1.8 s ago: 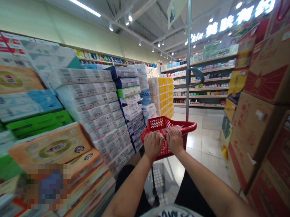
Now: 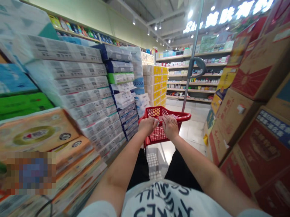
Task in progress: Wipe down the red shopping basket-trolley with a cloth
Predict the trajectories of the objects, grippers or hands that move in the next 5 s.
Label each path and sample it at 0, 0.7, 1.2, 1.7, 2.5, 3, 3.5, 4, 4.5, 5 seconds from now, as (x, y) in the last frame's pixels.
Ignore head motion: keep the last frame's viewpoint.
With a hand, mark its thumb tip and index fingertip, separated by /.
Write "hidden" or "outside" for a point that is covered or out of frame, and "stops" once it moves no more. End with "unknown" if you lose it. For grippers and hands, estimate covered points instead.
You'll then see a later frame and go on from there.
white cloth: (157, 122) (160, 124) (159, 121) (157, 121) (157, 121) (157, 123) (153, 125) (151, 122) (156, 122) (158, 123)
left hand: (158, 121)/(155, 122) (161, 123)/(159, 121) (159, 121)/(156, 121) (158, 119)/(154, 123) (156, 119)/(154, 124) (158, 122)/(156, 123) (152, 126)/(153, 123) (150, 120)/(149, 123) (156, 120)/(155, 123) (160, 125)/(158, 117)

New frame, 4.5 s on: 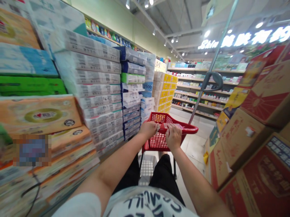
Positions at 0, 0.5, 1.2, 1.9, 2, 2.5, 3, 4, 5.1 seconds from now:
left hand: (158, 125)/(156, 129) (162, 131)/(162, 123) (162, 129)/(162, 126) (161, 128)/(158, 129) (161, 128)/(159, 127) (162, 129)/(161, 126) (162, 129)/(161, 128) (161, 129)/(159, 127) (159, 124)/(161, 115)
right hand: (168, 130)/(167, 125) (168, 130)/(167, 125) (168, 130)/(167, 125) (168, 130)/(167, 125) (168, 130)/(167, 125) (170, 130)/(168, 124) (169, 130)/(167, 125) (169, 130)/(167, 125) (158, 132)/(159, 123)

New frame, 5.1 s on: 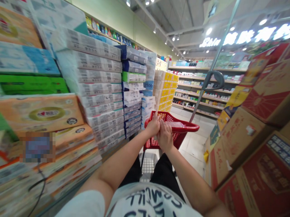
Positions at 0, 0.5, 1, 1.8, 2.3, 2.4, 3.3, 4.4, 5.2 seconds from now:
white cloth: (159, 122) (158, 122) (155, 124) (156, 122) (157, 132) (158, 131) stops
left hand: (160, 122)/(161, 114) (159, 123)/(156, 117) (155, 123)/(153, 117) (153, 126)/(154, 120) (154, 129)/(154, 120) (154, 128)/(154, 120) (153, 128)/(154, 120) (153, 129)/(154, 122) (155, 130)/(155, 126)
right hand: (158, 130)/(160, 121) (163, 131)/(159, 125) (157, 126)/(156, 121) (159, 128)/(155, 122) (161, 127)/(158, 122) (161, 125)/(158, 121) (164, 124)/(161, 119) (163, 126)/(162, 121) (160, 120)/(162, 122)

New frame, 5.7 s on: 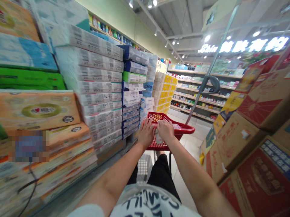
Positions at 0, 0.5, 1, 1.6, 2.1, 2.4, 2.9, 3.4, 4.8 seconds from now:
right hand: (159, 124)/(158, 123) (159, 124)/(158, 122) (160, 125)/(159, 121) (158, 125)/(156, 122) (158, 126)/(157, 122) (159, 127)/(157, 121) (162, 124)/(161, 121) (164, 123)/(162, 120) (165, 124)/(163, 123)

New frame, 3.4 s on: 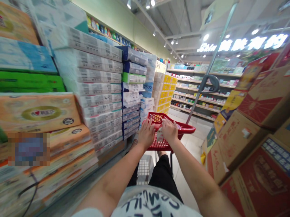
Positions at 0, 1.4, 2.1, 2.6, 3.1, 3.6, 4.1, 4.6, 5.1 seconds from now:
right hand: (164, 124)/(162, 121) (166, 125)/(164, 124) (168, 127)/(166, 123) (168, 124)/(167, 123) (169, 125)/(167, 122) (169, 125)/(167, 124) (170, 124)/(169, 123) (170, 124)/(169, 122) (169, 124)/(168, 126)

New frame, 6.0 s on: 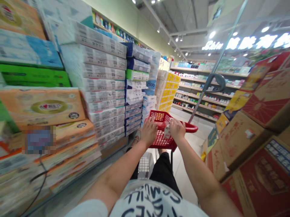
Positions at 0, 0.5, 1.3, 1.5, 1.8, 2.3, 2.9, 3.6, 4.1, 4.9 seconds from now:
white cloth: (167, 131) (167, 133) (168, 133) (169, 132) (170, 132) (170, 132) (172, 133) (171, 133) (175, 133) (175, 136)
right hand: (172, 121)/(170, 121) (172, 124)/(170, 120) (174, 124)/(172, 120) (175, 124)/(173, 121) (174, 123)/(173, 123) (175, 124)/(174, 121) (176, 124)/(175, 124) (179, 125)/(176, 121) (181, 126)/(178, 122) (178, 127)/(176, 122)

